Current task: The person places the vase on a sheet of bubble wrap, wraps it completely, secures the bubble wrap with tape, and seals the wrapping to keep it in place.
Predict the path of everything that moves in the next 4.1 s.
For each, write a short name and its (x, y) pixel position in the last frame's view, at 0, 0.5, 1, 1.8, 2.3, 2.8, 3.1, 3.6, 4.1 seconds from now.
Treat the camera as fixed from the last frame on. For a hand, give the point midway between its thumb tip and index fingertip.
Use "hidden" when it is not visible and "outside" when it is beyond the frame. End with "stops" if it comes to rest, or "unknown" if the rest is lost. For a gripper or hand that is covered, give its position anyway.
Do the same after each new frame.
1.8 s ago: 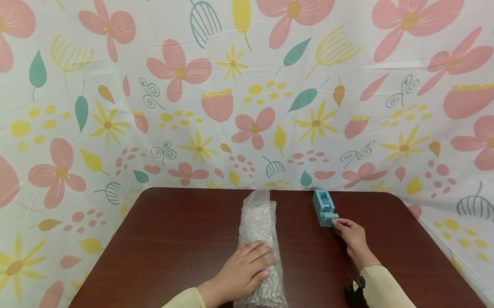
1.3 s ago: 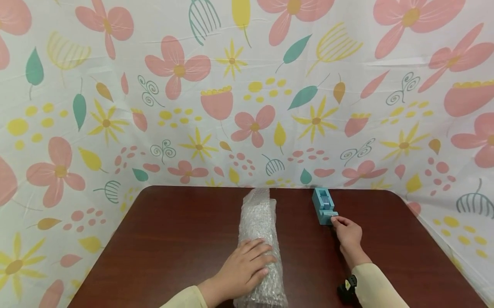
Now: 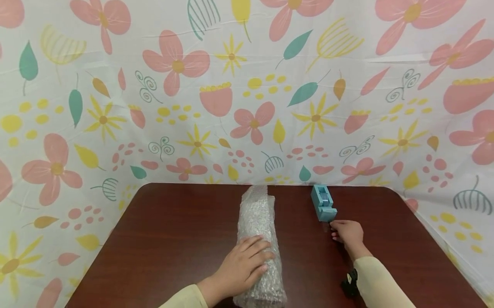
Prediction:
right hand: (340, 224) (341, 219) (339, 219) (340, 211) (338, 214) (341, 214) (338, 216) stops

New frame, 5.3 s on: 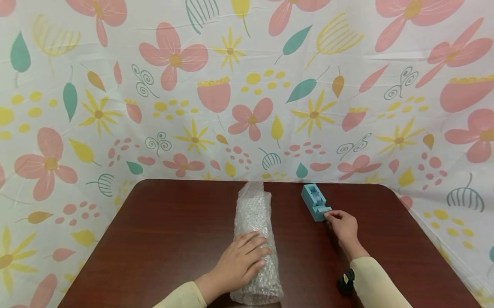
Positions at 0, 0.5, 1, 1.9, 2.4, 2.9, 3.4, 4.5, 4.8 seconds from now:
piece of clear tape: hidden hidden hidden hidden hidden hidden hidden (309, 224) (298, 220)
right hand: (334, 215) (333, 216) (335, 214) (330, 214) (325, 214) (320, 215) (323, 216) (316, 224) (306, 219)

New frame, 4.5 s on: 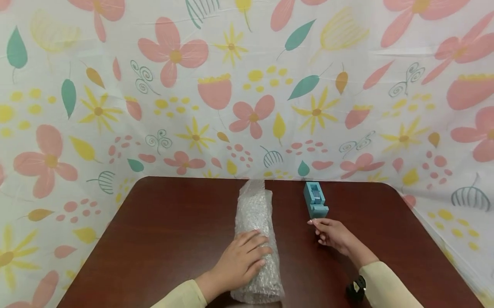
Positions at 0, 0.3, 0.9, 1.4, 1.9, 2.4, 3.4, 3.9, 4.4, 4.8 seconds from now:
piece of clear tape: (310, 222) (299, 219) (281, 212) (260, 211) (253, 209) (253, 206) hidden hidden hidden hidden
right hand: (318, 223) (308, 218) (291, 215) (269, 214) (260, 215) (259, 213) (268, 211) (275, 216) (281, 218) (281, 219)

